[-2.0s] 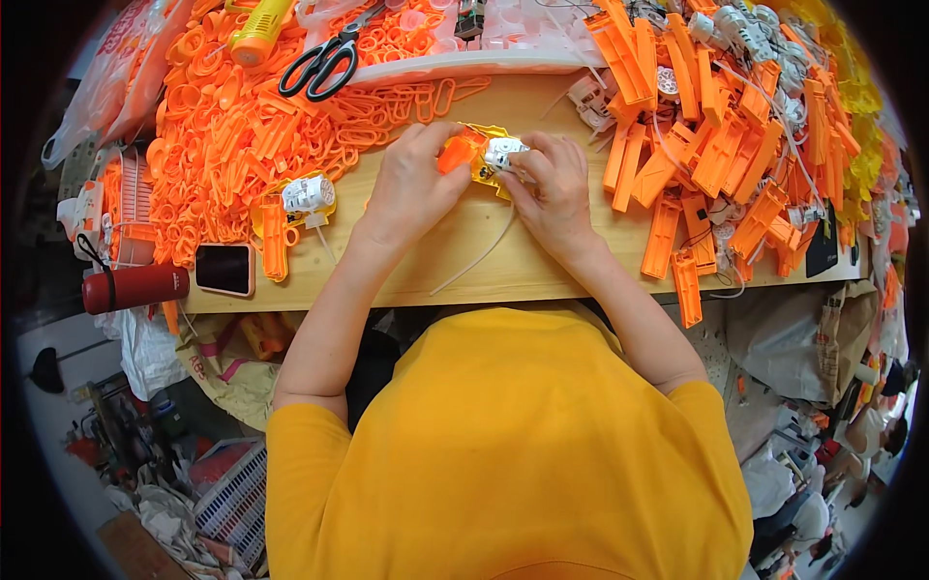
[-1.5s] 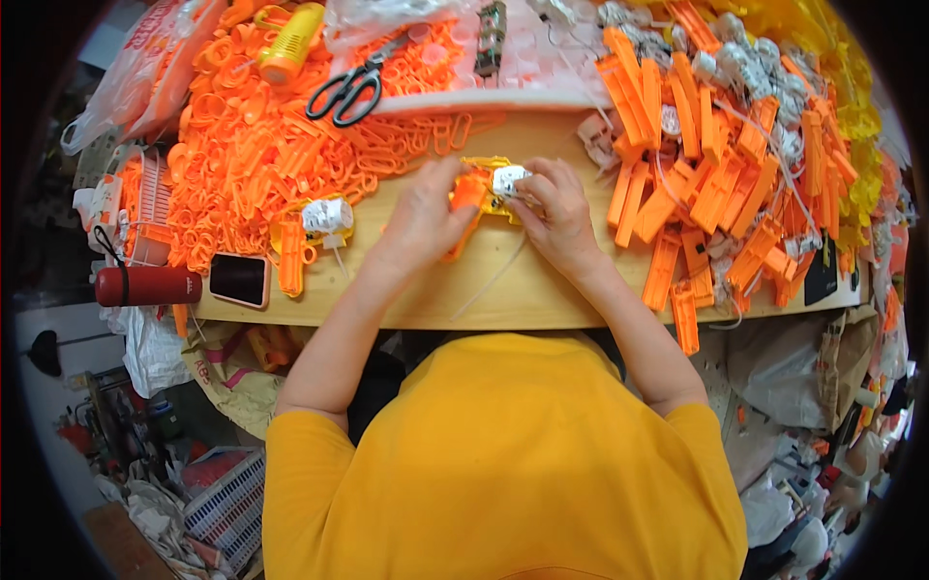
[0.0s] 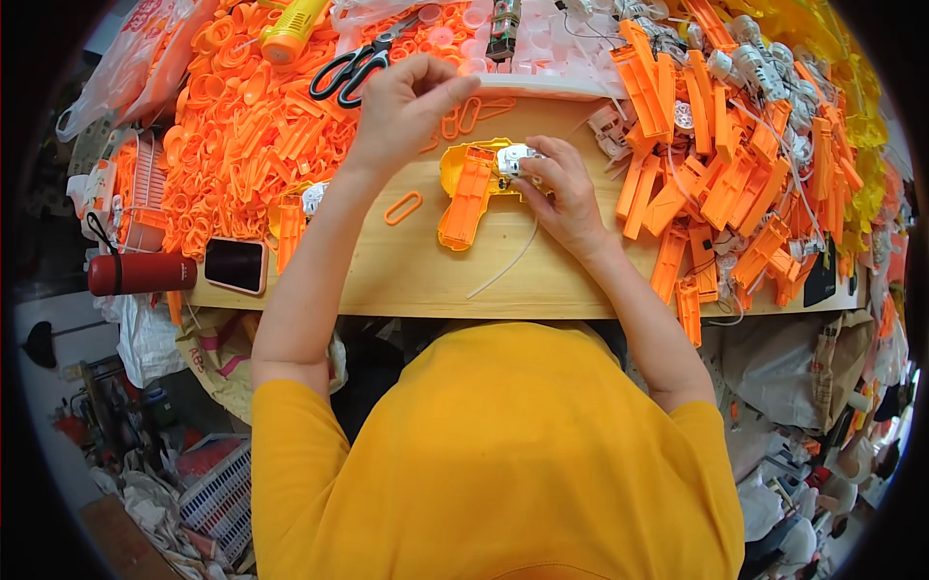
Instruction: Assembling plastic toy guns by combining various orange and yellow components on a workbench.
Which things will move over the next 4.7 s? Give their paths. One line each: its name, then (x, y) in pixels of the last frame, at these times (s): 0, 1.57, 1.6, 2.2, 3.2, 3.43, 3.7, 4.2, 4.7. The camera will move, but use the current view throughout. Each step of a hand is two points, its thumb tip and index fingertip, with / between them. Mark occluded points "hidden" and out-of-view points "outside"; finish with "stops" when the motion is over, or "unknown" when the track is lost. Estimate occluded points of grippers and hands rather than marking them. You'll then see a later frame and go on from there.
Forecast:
yellow gun half-shell with orange grip and white motor: (479, 177) (484, 170) (484, 170) (504, 160) (487, 176) stops
dark green battery pack with probes: (504, 29) (504, 29) (504, 29) (504, 29) outside (416, 61) (433, 87) (457, 90) (455, 91)
left hand: (470, 84)/(457, 84) (497, 219)/(495, 215) (498, 219)/(496, 215) (504, 184)/(494, 175) outside (466, 58)/(431, 51) (496, 105)/(442, 87) (510, 118)/(453, 93) (510, 117)/(450, 93)
right hand: (523, 181)/(528, 160) (519, 185)/(526, 164) (519, 185)/(526, 164) (519, 185)/(526, 165) (547, 179)/(533, 157) (547, 176)/(533, 154) (507, 217)/(526, 200) (505, 217)/(521, 211) (506, 216)/(523, 210)

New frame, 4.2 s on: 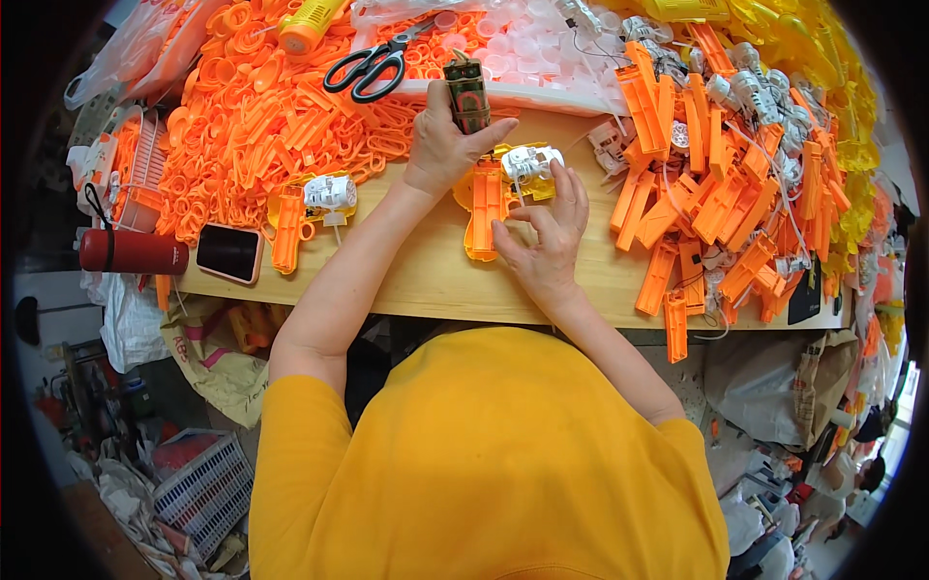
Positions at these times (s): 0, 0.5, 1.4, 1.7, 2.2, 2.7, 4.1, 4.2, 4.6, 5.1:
yellow gun half-shell with orange grip and white motor: (493, 186) (493, 186) (494, 188) (494, 187) (497, 182) (492, 180) (476, 157) stops
orange ring trigger: (514, 207) (512, 209) (512, 208) (513, 207) (516, 205) hidden (494, 179) stops
dark green battery pack with probes: (467, 96) (465, 97) (465, 96) (464, 95) (517, 10) (517, 34) stops
black-handled scissors: (376, 64) (376, 64) (376, 64) (376, 64) (376, 64) (376, 64) (447, 314) (447, 313) (437, 304) (378, 71)
left hand: (516, 127)/(463, 99) (516, 127)/(461, 99) (513, 121)/(459, 102) (512, 120)/(458, 102) (539, 41)/outside (473, 21)/(470, 1) (440, 341)/(442, 308) (442, 339)/(443, 308) (427, 329)/(431, 301) (379, 83)/(367, 71)
right hand: (503, 223)/(519, 218) (504, 222)/(521, 217) (504, 221)/(518, 219) (503, 221)/(517, 219) (506, 224)/(523, 220) (499, 219)/(518, 218) (518, 266)/(525, 269) (518, 266)/(526, 269) (521, 268)/(527, 269) (537, 91)/(532, 77)

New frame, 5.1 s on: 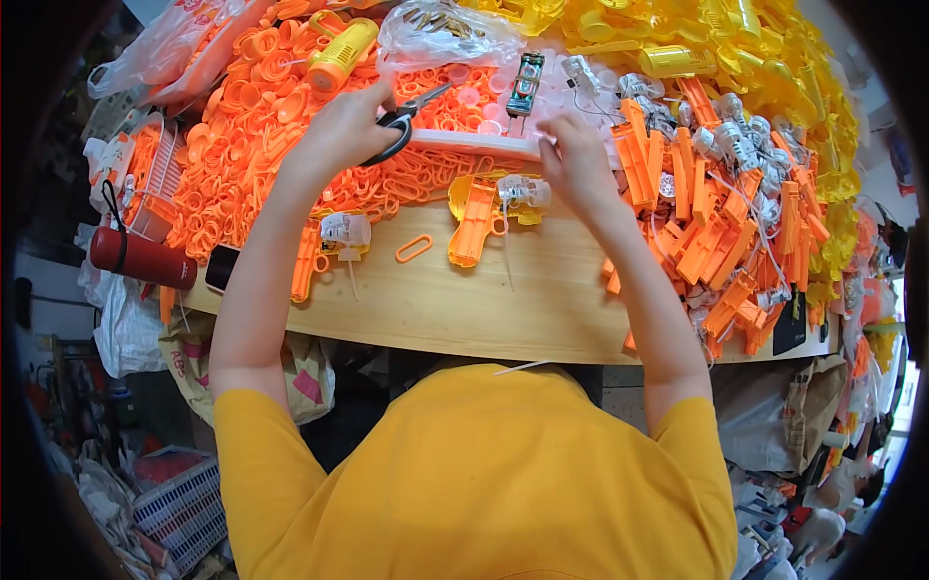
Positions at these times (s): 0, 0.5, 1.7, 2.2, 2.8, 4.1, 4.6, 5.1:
yellow gun half-shell with orange grip and white motor: (485, 204) (485, 204) (485, 204) (485, 204) (485, 204) (485, 204) (503, 193) (497, 205)
small translucent white cap: hidden hidden (539, 232) (539, 232) (538, 229) (513, 226) (499, 214) (473, 214)
left hand: (400, 128)/(388, 114) (498, 218)/(510, 205) (532, 233)/(518, 230) (529, 235)/(525, 227) (525, 236)/(529, 220) (515, 230)/(521, 204) (502, 229)/(503, 198) (483, 223)/(481, 198)
right hand: (540, 144)/(537, 131) (537, 112)/(548, 108) (554, 238)/(553, 231) (551, 241)/(547, 236) (547, 237)/(547, 231) (548, 251)/(549, 259) (548, 216)/(529, 175) (532, 235)/(508, 195)

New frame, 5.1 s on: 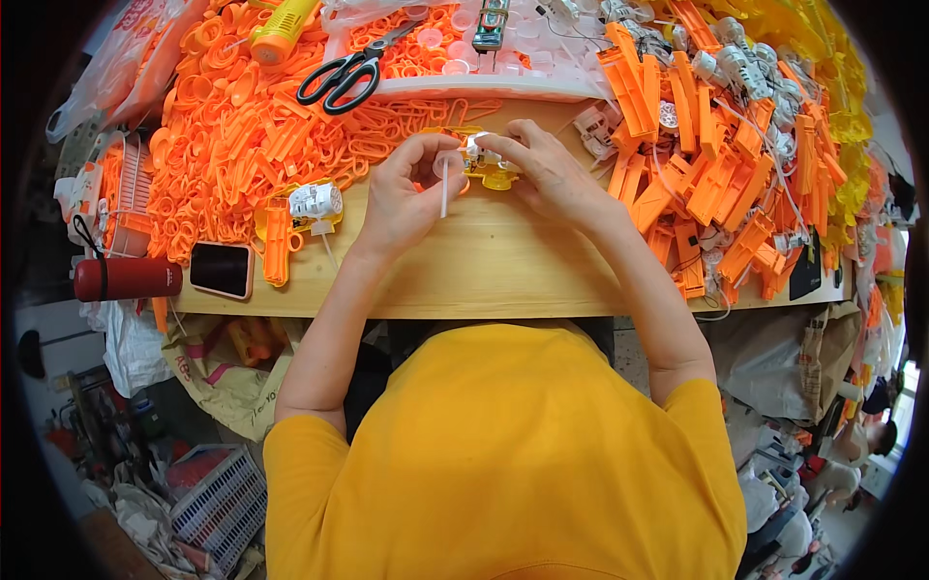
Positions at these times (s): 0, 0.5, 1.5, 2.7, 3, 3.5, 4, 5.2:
yellow gun half-shell with orange grip and white motor: (476, 152) (478, 154) (466, 160) (471, 151) (472, 148) (471, 149) (482, 163) (460, 167)
small translucent white cap: (449, 165) (458, 175) (488, 192) (515, 188) (518, 187) (516, 190) (522, 204) (522, 204)
left hand: (461, 174)/(456, 147) (467, 187)/(464, 161) (476, 200)/(489, 173) (495, 188)/(510, 177) (497, 188)/(508, 178) (496, 188)/(510, 185) (470, 189)/(480, 169) (482, 226)/(494, 190)
right hand: (521, 180)/(488, 139) (522, 178)/(484, 141) (529, 181)/(486, 150) (519, 183)/(487, 148) (522, 180)/(487, 149) (521, 179)/(487, 151) (528, 187)/(487, 156) (494, 40)/(482, 25)

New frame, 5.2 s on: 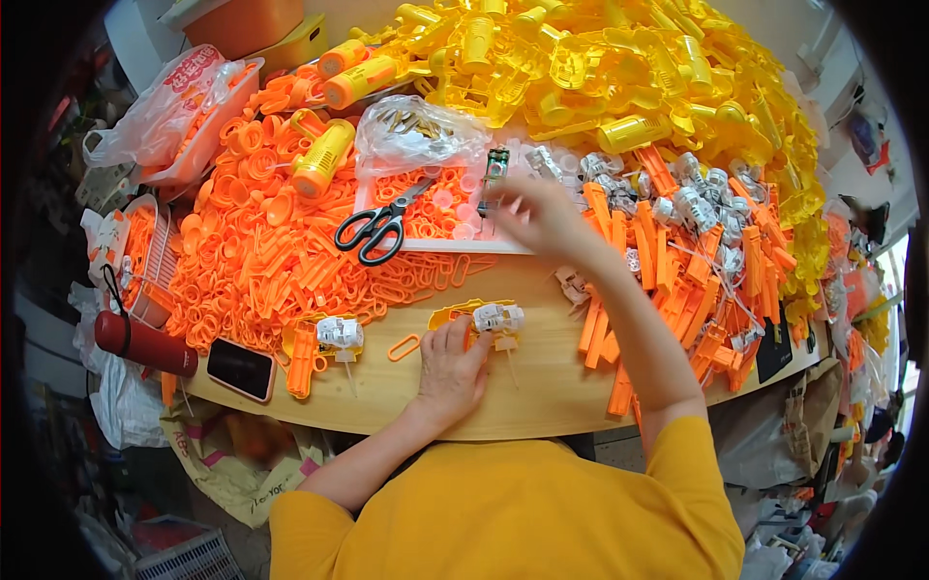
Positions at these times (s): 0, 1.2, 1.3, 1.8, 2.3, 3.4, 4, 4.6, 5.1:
yellow gun half-shell with orange grip and white motor: (472, 322) (490, 361) (490, 361) (490, 361) (490, 361) (489, 382) stops
yellow vented gun cover shell: hidden hidden (485, 176) (463, 319) (481, 322) (499, 332) stops
left hand: (481, 364)/(493, 335) (491, 354)/(464, 309) (457, 296)/(420, 257) (465, 324)/(456, 285) (474, 344)/(470, 295) (492, 354)/(491, 309) stops
right hand: (502, 212)/(493, 196) (593, 101)/(575, 103) (556, 182)/(533, 178) (458, 417)/(456, 390) (551, 365)/(552, 347) (544, 342)/(537, 336) (547, 336)/(538, 330) (537, 344)/(536, 329) (536, 344)/(537, 329)

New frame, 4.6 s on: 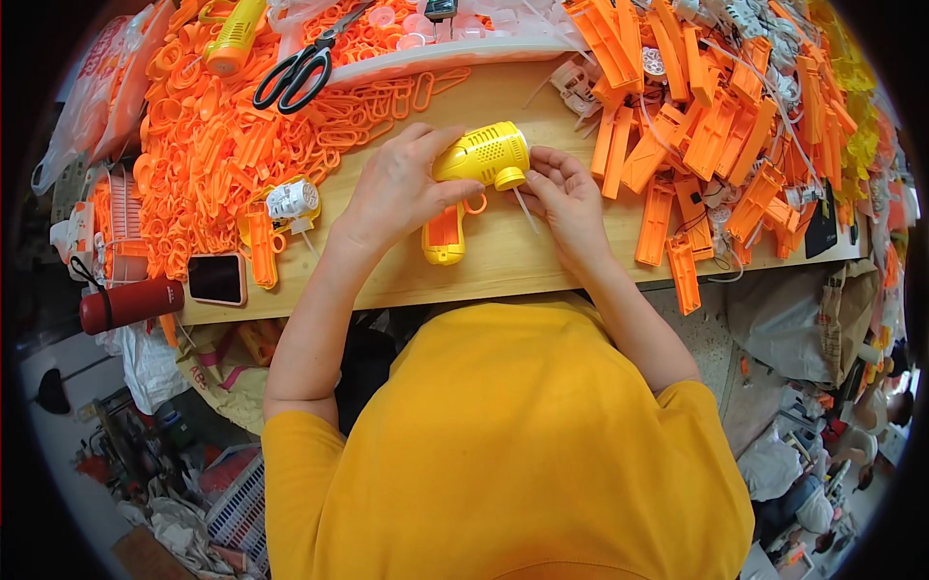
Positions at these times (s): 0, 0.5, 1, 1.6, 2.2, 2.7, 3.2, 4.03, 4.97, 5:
yellow gun half-shell with orange grip and white motor: (446, 222) (446, 223) (446, 224) (458, 248) hidden hidden hidden (396, 254) stops
yellow vented gun cover shell: (479, 158) (480, 158) (480, 160) (496, 164) (494, 202) (507, 200) (528, 206) (551, 182) (540, 175) (536, 173)
left hand: (473, 187)/(459, 132) (472, 187)/(456, 133) (473, 188)/(457, 134) (483, 202)/(477, 141) (398, 148)/(448, 151) (441, 152)/(458, 148) (498, 205)/(494, 179) (465, 152)/(515, 137) (472, 196)/(483, 129) (471, 194)/(483, 129)
right hand: (532, 168)/(531, 151) (530, 168)/(532, 151) (531, 167)/(532, 151) (523, 155)/(526, 135) (514, 232)/(543, 153) (524, 235)/(569, 158) (522, 237)/(568, 165) (635, 172)/(588, 132) (604, 162)/(565, 134) (601, 160)/(563, 135)

